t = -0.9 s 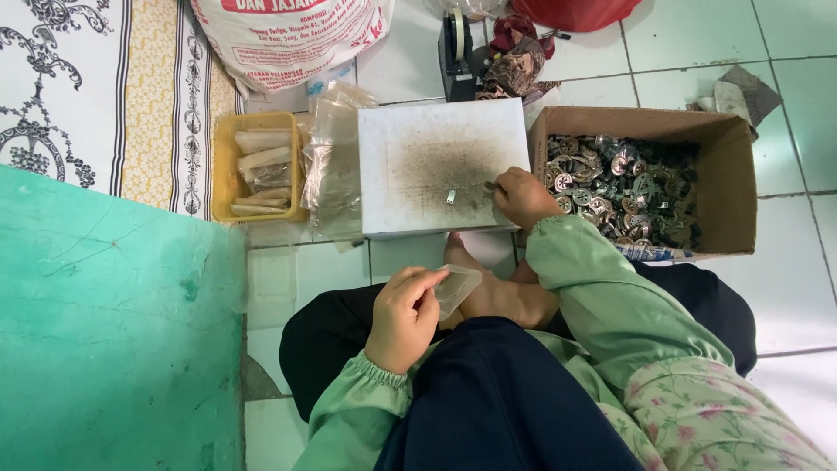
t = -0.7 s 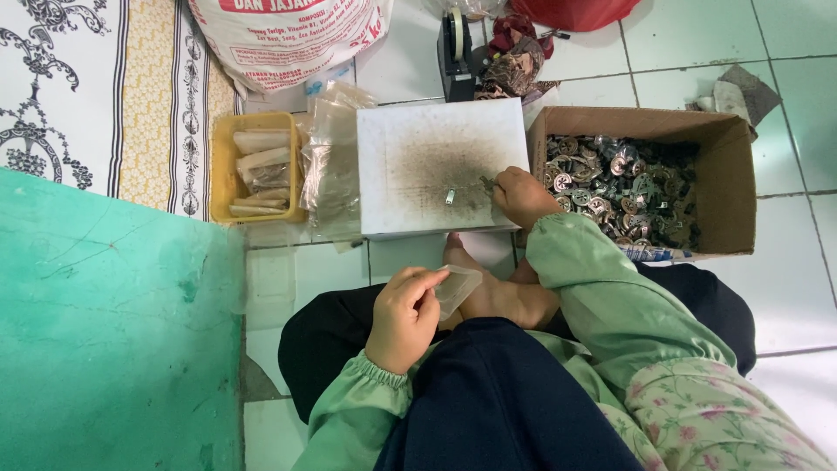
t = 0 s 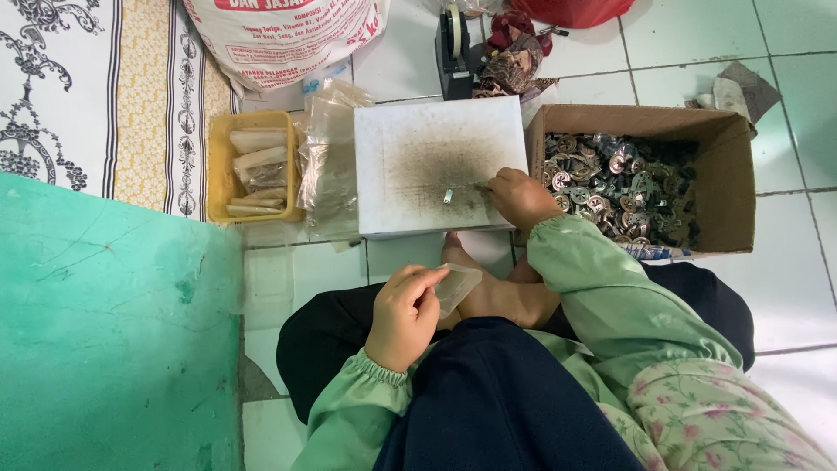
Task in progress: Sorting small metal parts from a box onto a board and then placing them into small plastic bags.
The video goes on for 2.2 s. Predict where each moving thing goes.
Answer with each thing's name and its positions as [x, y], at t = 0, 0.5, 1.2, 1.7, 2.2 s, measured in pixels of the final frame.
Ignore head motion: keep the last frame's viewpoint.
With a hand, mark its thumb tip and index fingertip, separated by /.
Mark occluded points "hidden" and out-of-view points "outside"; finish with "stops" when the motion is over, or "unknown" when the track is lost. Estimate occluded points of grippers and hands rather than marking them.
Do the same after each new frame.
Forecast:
small clear plastic bag: [455, 287] [454, 286] [443, 290] [435, 269] [440, 265]
left hand: [429, 287]/[449, 270] [427, 287]/[447, 270] [428, 279]/[443, 266] [401, 271]/[422, 253] [411, 270]/[432, 249]
right hand: [493, 190]/[492, 188] [503, 195]/[494, 194] [451, 275]/[440, 278] [502, 193]/[497, 182] [494, 190]/[493, 183]

